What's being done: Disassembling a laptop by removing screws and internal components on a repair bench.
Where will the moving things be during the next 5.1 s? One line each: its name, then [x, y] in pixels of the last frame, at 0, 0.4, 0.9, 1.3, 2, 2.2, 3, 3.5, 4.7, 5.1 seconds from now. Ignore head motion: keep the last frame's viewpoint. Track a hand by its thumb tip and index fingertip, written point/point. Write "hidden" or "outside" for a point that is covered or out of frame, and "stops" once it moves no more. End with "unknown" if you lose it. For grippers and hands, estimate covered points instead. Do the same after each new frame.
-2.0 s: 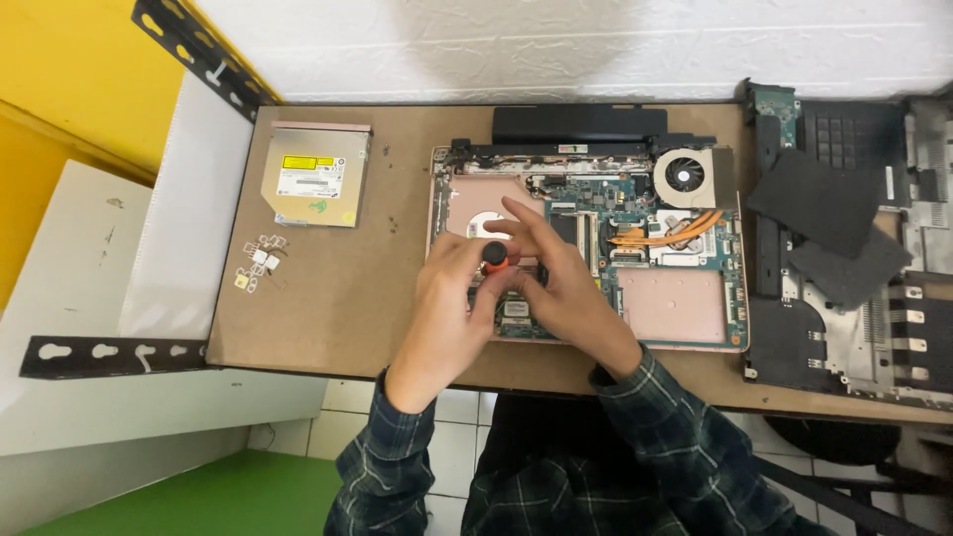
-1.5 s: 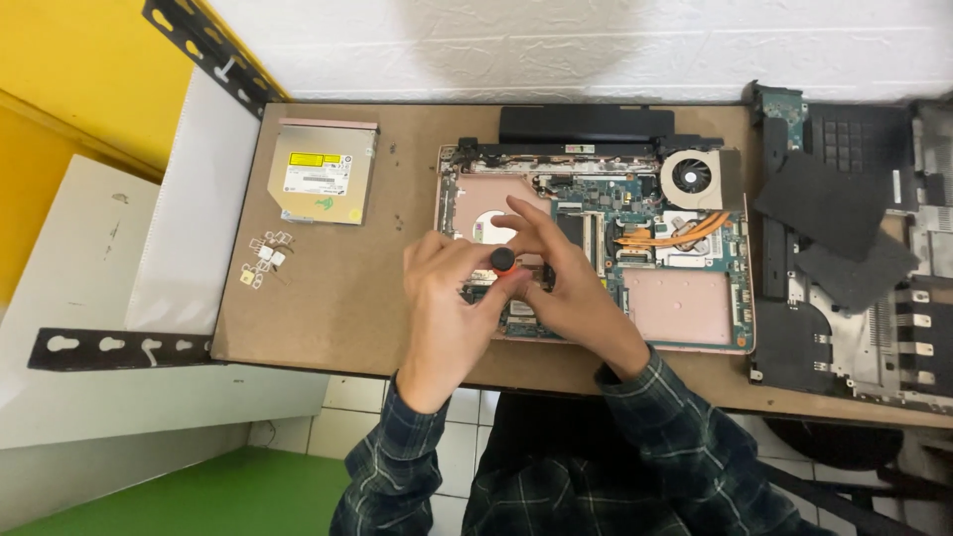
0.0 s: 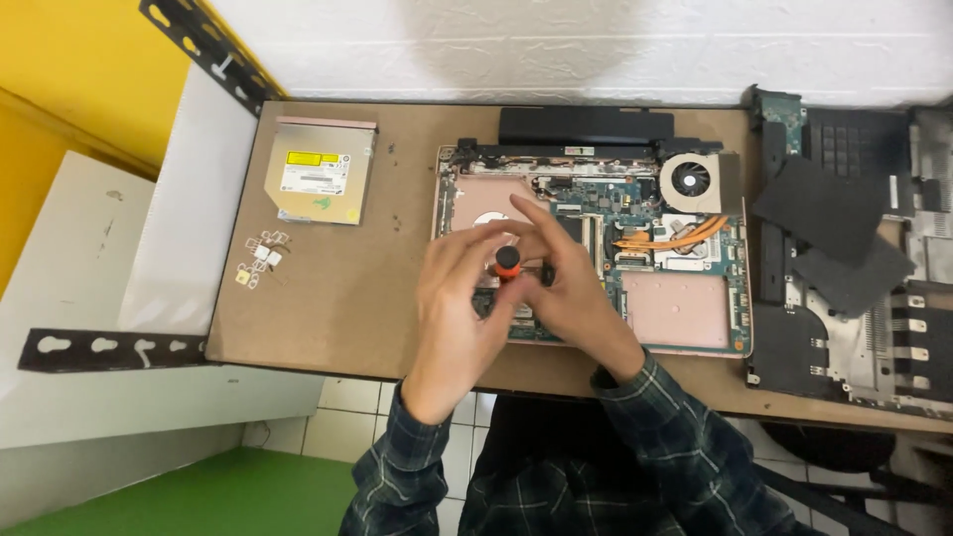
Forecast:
left hand: [532, 279]/[513, 243] [510, 265]/[501, 253] [516, 272]/[508, 259] [524, 278]/[502, 253] [526, 273]/[503, 259] [530, 276]/[521, 251] [536, 283]/[532, 258] [527, 276]/[522, 262] [526, 275]/[494, 265] [524, 279]/[506, 253]
right hand: [492, 290]/[511, 195] [496, 286]/[496, 201] [501, 279]/[509, 197] [501, 277]/[512, 198] [500, 280]/[510, 206] [505, 291]/[507, 200] [513, 295]/[508, 210] [509, 281]/[522, 199] [503, 276]/[515, 205] [508, 271]/[514, 198]

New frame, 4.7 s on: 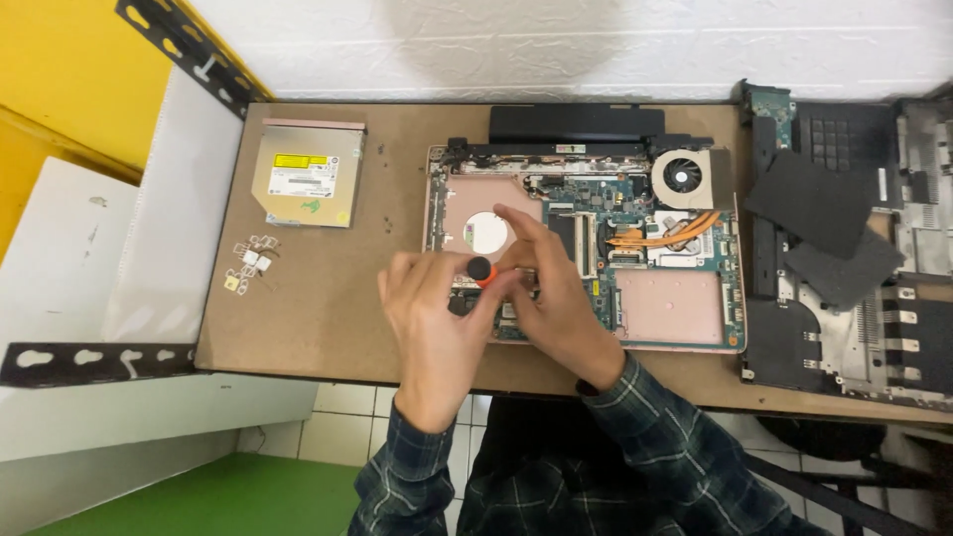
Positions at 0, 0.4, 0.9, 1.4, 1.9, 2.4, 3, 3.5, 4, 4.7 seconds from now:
orange and black screwdriver: [485, 278] [492, 275] [480, 270] [487, 270] [332, 284] [372, 280] [370, 292] stops
black cleaning cloth: [812, 204] [812, 204] [812, 204] [812, 204] [812, 204] [812, 204] [812, 204] [812, 204] [812, 204] [811, 173]
silver optical drive with yellow label: [308, 176] [308, 176] [308, 176] [308, 176] [308, 176] [308, 176] [308, 176] [310, 156] [319, 162] [319, 162]
left hand: [517, 279]/[485, 269] [515, 282]/[497, 257] [496, 273]/[500, 245] [484, 272]/[498, 267] [334, 267]/[325, 251] [388, 283]/[368, 249] [333, 202]/[284, 169] [338, 186]/[299, 156] [449, 159]/[448, 114] [825, 162]/[844, 151]
right hand: [494, 280]/[505, 208] [499, 275]/[504, 201] [479, 298]/[519, 206] [463, 496]/[453, 491] [476, 438]/[471, 437] [476, 428]/[478, 428] [476, 428]/[484, 422] [472, 427]/[481, 420] [474, 426]/[481, 417] [497, 387]/[491, 380]

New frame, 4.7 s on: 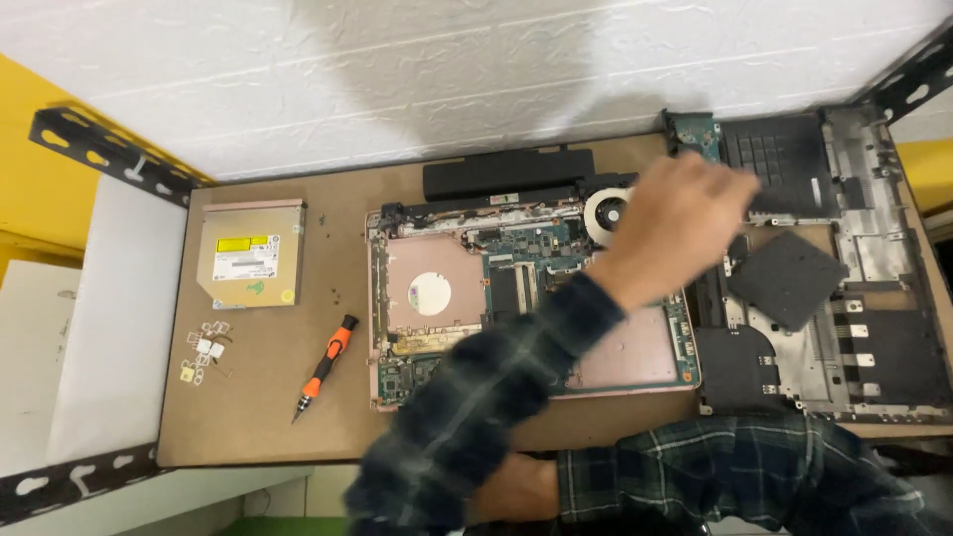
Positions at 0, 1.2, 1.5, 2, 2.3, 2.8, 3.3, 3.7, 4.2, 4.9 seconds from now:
black cleaning cloth: [730, 208] [421, 258] [380, 263] [427, 259] [425, 258] [409, 255] [440, 286] [363, 236] [431, 264] [419, 295]
left hand: [735, 202]/[750, 191] [388, 297]/[412, 266] [335, 273]/[366, 251] [426, 282]/[417, 269] [434, 283]/[419, 273] [397, 253]/[406, 236] [431, 314]/[429, 281] [340, 253]/[355, 219] [420, 312]/[454, 250] [393, 339]/[448, 290]
right hand: [461, 447]/[456, 441] [439, 492]/[443, 478] [440, 495]/[443, 481] [441, 498]/[448, 479] [441, 497]/[446, 480] [441, 501]/[445, 484] [444, 497]/[447, 483] [442, 495]/[451, 486] [444, 497]/[447, 480] [443, 496]/[452, 488]

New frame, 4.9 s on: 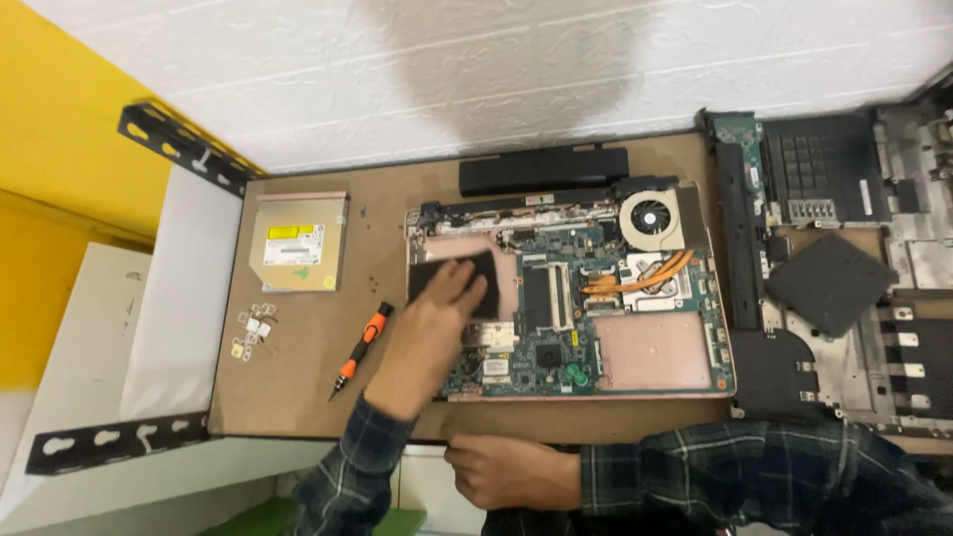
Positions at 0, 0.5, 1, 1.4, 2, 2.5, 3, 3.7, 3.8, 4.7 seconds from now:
black cleaning cloth: [454, 286] [446, 294] [420, 273] [384, 290] [404, 287] [442, 305] [450, 348] [436, 370] [441, 351] [444, 368]
left hand: [428, 325]/[482, 280] [412, 325]/[451, 286] [381, 315]/[414, 266] [362, 292]/[371, 269] [374, 293]/[407, 294] [443, 312]/[421, 279] [448, 360]/[433, 335] [415, 361]/[407, 338] [405, 344]/[401, 328] [413, 370]/[420, 362]
right hand: [469, 480]/[478, 474] [471, 481]/[477, 468] [465, 483]/[473, 468] [466, 482]/[472, 467] [466, 483]/[472, 468] [463, 487]/[471, 489] [483, 310]/[467, 289] [485, 344]/[461, 304] [494, 387]/[444, 280] [473, 357]/[442, 318]

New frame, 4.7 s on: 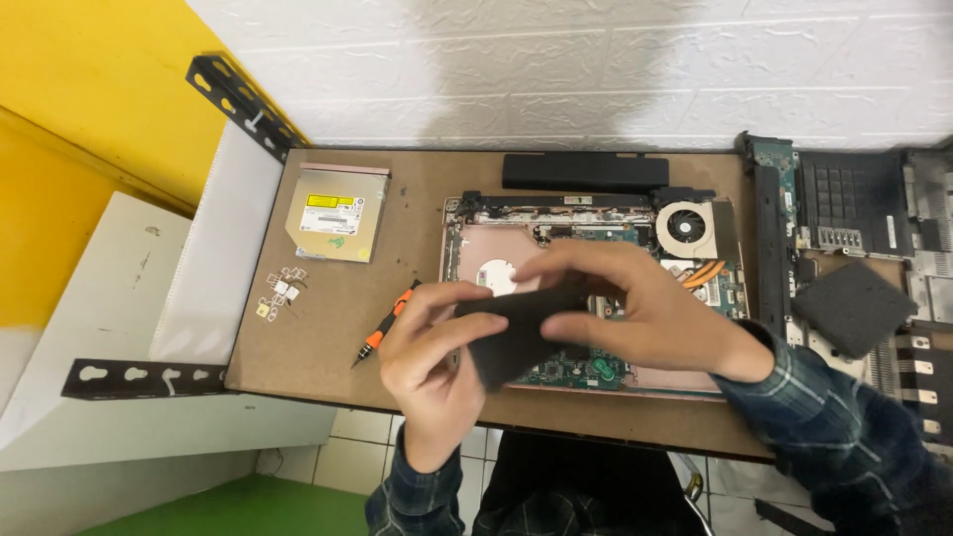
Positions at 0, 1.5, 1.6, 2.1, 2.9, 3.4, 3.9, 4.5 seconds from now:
black cleaning cloth: [521, 328] [722, 352] [709, 352] [560, 301] [496, 282] [506, 283] [519, 250] [534, 277]
left hand: [491, 326]/[500, 318] [706, 380]/[708, 364] [700, 387]/[704, 368] [529, 323]/[554, 297] [468, 313]/[495, 287] [474, 303]/[505, 282] [503, 271]/[522, 252] [517, 294]/[538, 285]

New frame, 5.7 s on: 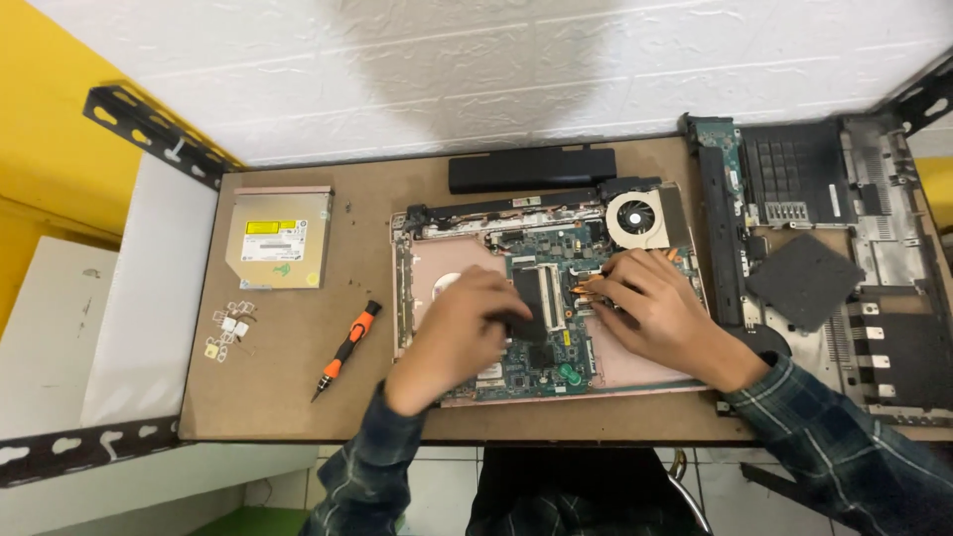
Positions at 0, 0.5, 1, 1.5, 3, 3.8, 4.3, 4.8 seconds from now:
orange and black screwdriver: [347, 348] [347, 348] [347, 348] [347, 348] [347, 348] [293, 346] [307, 356] [319, 349]
black cleaning cloth: [521, 320] [400, 247] [423, 278] [406, 303] [271, 296] stops
left hand: [492, 317]/[519, 310] [379, 282]/[395, 254] [391, 311]/[424, 277] [387, 335]/[406, 302] [335, 351]/[313, 337] [313, 342]/[295, 342] [341, 341]/[317, 337] [351, 341]/[335, 335]

